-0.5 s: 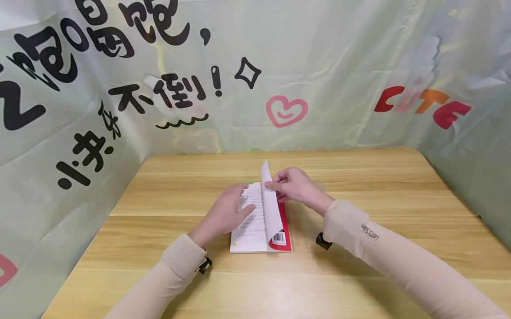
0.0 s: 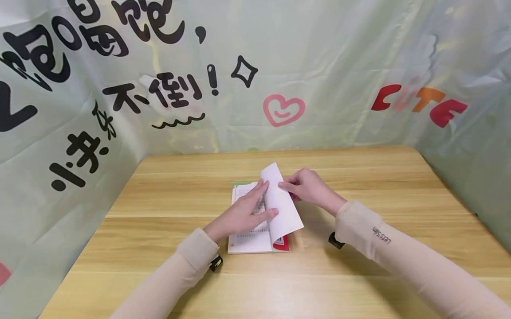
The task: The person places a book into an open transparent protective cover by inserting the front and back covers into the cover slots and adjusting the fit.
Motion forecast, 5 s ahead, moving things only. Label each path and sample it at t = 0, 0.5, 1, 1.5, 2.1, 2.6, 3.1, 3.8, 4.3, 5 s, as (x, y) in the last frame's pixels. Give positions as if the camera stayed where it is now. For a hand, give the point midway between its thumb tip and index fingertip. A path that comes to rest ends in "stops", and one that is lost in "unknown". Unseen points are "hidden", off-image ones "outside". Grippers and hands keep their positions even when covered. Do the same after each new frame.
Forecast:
transparent plastic book cover: (292, 216) (292, 216) (309, 215) stops
left hand: (277, 196) (283, 199) (288, 204) (293, 208) (296, 211) (299, 211) (297, 207) (284, 212) (287, 212) (289, 211)
right hand: (284, 190) (303, 194) (321, 209) (322, 210) (321, 212) (319, 212) stops

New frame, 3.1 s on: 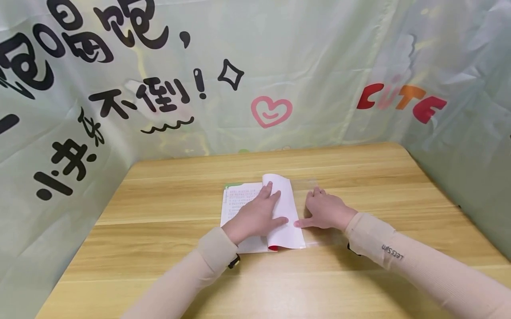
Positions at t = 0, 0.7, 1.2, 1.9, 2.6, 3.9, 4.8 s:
red illustrated paperback book: (262, 215) (261, 215) (262, 215) (262, 215) (269, 214) (279, 213) (283, 210)
transparent plastic book cover: (298, 214) (296, 214) (296, 215) (296, 215) (293, 215) (286, 214) (288, 210)
left hand: (287, 207) (273, 212) (277, 211) (278, 211) (283, 211) (289, 215) (291, 212)
right hand: (308, 211) (308, 211) (307, 210) (306, 208) (307, 209) (309, 205) (326, 187)

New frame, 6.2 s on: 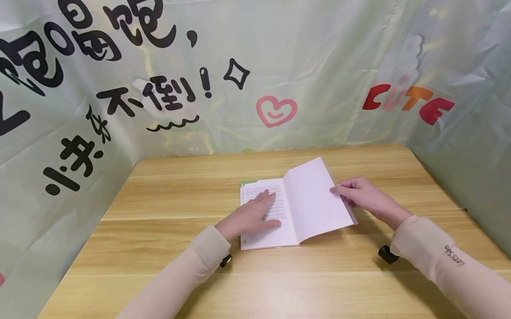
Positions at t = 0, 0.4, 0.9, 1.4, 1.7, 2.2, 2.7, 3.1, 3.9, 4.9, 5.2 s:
red illustrated paperback book: (293, 206) (306, 206) (306, 205) (295, 207) (287, 212) (286, 209) (284, 210) (283, 210) stops
transparent plastic book cover: (295, 206) (307, 206) (307, 205) (299, 207) (291, 212) (286, 209) (284, 210) (283, 210) stops
left hand: (282, 209) (274, 210) (273, 210) (272, 209) (271, 198) (267, 189) (269, 204) (268, 207) (268, 206) (271, 202) (285, 190)
right hand: (337, 198) (350, 193) (342, 188) (322, 186) (306, 197) (293, 220) (292, 230) (306, 224) (317, 229) (306, 238) (305, 239)

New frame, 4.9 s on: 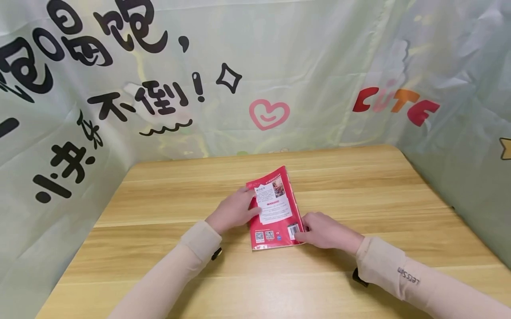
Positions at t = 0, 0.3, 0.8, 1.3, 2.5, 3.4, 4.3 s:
red illustrated paperback book: (275, 210) (274, 210) (273, 211) (272, 212) (272, 205) (290, 196) (282, 213)
transparent plastic book cover: (275, 210) (274, 210) (273, 211) (272, 212) (272, 205) (290, 196) (282, 213)
left hand: (265, 204) (278, 192) (285, 184) (280, 183) (275, 170) (266, 168) (256, 197)
right hand: (300, 239) (299, 240) (302, 242) (301, 243) (307, 236) (315, 186) (312, 193)

